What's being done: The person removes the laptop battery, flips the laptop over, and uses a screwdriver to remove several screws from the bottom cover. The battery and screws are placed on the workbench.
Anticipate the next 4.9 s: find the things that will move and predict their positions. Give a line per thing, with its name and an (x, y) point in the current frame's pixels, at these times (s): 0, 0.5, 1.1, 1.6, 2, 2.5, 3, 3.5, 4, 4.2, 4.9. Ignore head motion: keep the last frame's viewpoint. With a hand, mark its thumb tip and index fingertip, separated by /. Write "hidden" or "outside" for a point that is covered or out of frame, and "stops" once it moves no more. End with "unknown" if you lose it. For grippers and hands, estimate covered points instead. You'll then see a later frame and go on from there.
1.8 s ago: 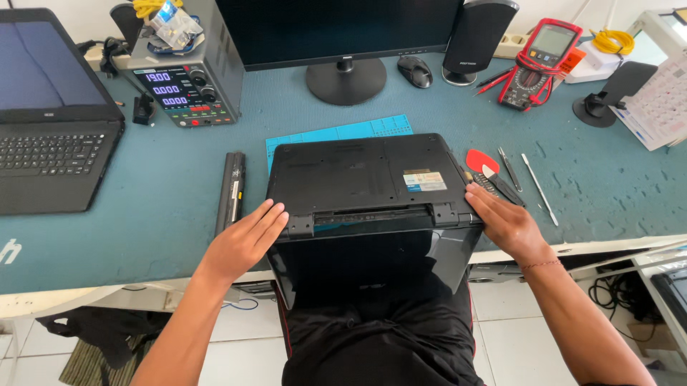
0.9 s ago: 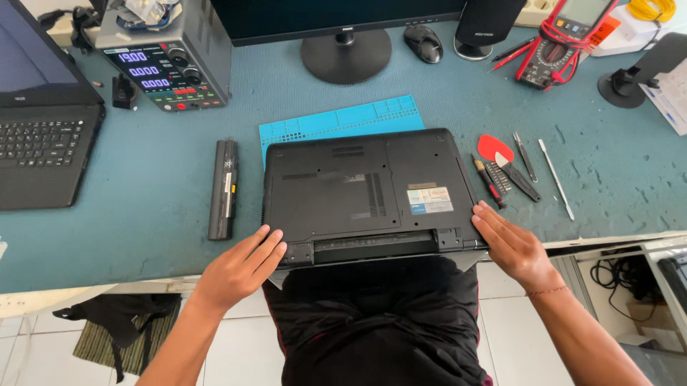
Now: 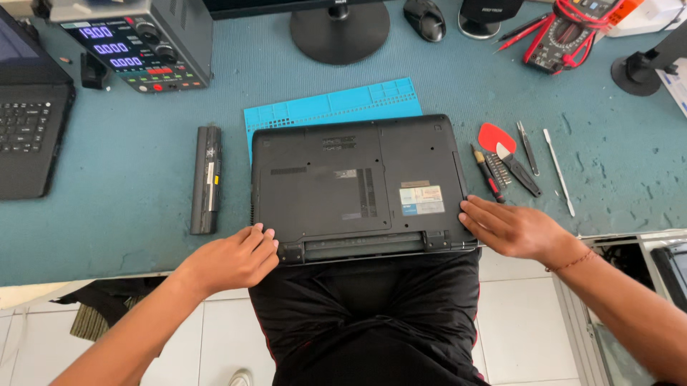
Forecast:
left hand: (271, 245)/(269, 246) (258, 247)/(272, 245) (228, 249)/(271, 243) (265, 200)/(246, 172) (281, 205)/(261, 177) (290, 215)/(256, 183) (289, 197)/(267, 166) (270, 185)/(251, 160) (273, 217)/(264, 188) (280, 221)/(264, 189) (292, 223)/(267, 188)
right hand: (473, 223)/(467, 217) (471, 220)/(465, 218) (474, 223)/(460, 201) (445, 206)/(471, 161) (421, 212)/(453, 162) (419, 210)/(442, 160) (422, 184)/(440, 145) (429, 162)/(454, 128) (435, 187)/(452, 159) (435, 191)/(451, 162) (426, 194)/(448, 162)

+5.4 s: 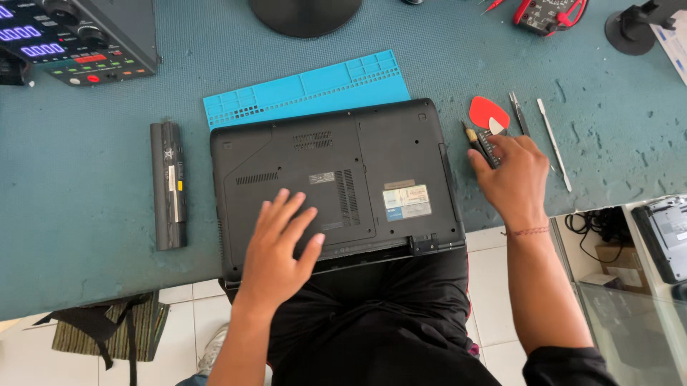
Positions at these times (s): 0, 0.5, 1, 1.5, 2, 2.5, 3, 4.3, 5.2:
black and red screwdriver: (477, 144) (475, 139) (488, 134) (431, 196) (363, 206) (384, 191) (357, 206) (385, 190) (347, 215)
left hand: (322, 235)/(316, 211) (350, 240)/(344, 210) (351, 242)/(341, 209) (335, 224)/(332, 197) (369, 224)/(367, 216) (323, 220)/(357, 204) (367, 244)/(361, 202) (386, 279)/(360, 206) (368, 243)/(362, 223)
right hand: (471, 154)/(489, 142) (476, 148)/(484, 145) (479, 131)/(486, 134) (436, 200)/(421, 172) (376, 202)/(383, 174) (410, 177)/(416, 154) (383, 202)/(383, 183) (408, 194)/(413, 166) (359, 226)/(375, 213)

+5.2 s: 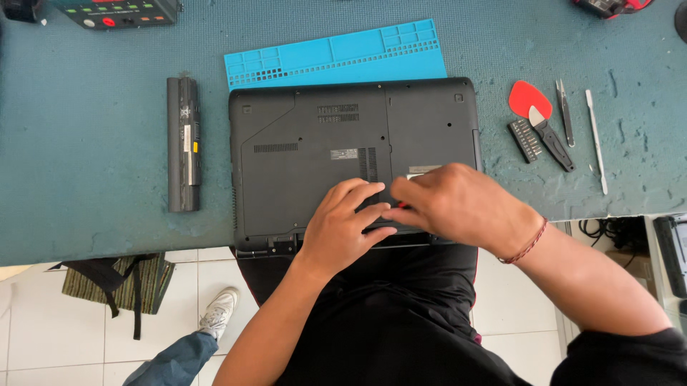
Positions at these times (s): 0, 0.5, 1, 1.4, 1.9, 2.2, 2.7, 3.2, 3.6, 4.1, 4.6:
right hand: (388, 211)/(407, 200) (387, 217)/(408, 214) (389, 231)/(406, 216) (414, 215)/(407, 221) (393, 214)/(394, 213) (394, 220)/(393, 217) (391, 223)/(397, 209) (397, 223)/(387, 216) (398, 224)/(393, 214) (386, 226)/(395, 206) (394, 225)/(390, 219)

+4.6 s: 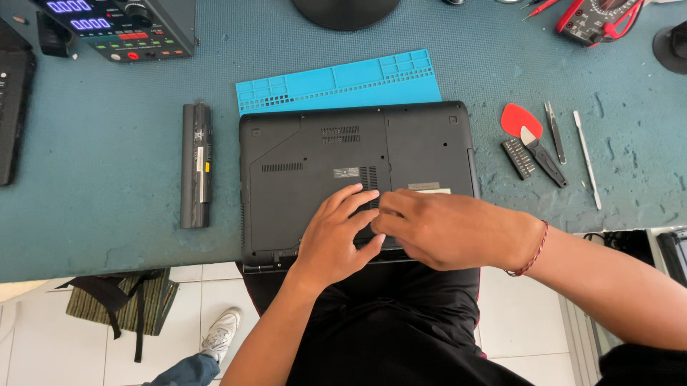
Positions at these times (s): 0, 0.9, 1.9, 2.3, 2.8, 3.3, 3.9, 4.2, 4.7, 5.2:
black and red screwdriver: hidden hidden (400, 219) (439, 181) (417, 173) (416, 185) (423, 195) (432, 180) (404, 143) (393, 145)
small screw: hidden hidden hidden (390, 206) (364, 186) (337, 135) (308, 82) stops
left hand: (380, 237)/(376, 216) (381, 239)/(378, 214) (381, 235)/(380, 212) (384, 230)/(380, 205) (361, 186)/(362, 187) (306, 89)/(309, 90) (385, 234)/(373, 195) (374, 216)/(378, 189) (398, 216)/(375, 171) (398, 212)/(377, 164)
right hand: (393, 237)/(389, 232) (400, 236)/(392, 234) (404, 224)/(408, 218) (453, 164)/(449, 158) (432, 169)/(429, 163) (436, 178)/(431, 174) (419, 191)/(432, 184) (431, 171)/(444, 168) (402, 134)/(413, 129) (381, 139)/(400, 142)

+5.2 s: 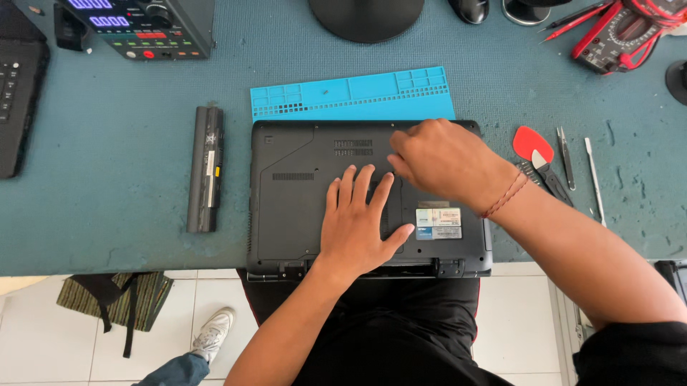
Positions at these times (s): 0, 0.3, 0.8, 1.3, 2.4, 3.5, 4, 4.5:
right hand: (396, 155)/(415, 158) (402, 163)/(408, 162) (401, 158)/(415, 159) (413, 170)/(404, 168) (394, 169)/(407, 157) (399, 165)/(399, 154) (393, 167)/(390, 161) (403, 167)/(397, 158)

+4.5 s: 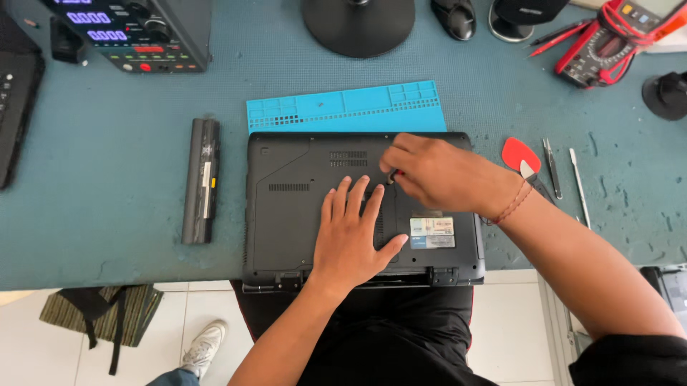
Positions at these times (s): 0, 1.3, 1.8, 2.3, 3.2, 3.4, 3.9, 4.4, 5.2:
black and red screwdriver: (394, 176) (392, 179) (392, 180) (392, 178) (398, 173) (413, 163) (428, 174) (433, 171) (434, 171)
small screw: hidden hidden hidden hidden hidden (388, 182) (381, 199) (358, 163) (317, 102)
right hand: (396, 179)/(390, 170) (395, 174)/(388, 163) (393, 169)/(387, 159) (395, 168)/(386, 155) (402, 175)/(396, 167) (414, 165)/(405, 144) (433, 172)/(436, 148) (438, 169)/(447, 154) (439, 168)/(449, 153)

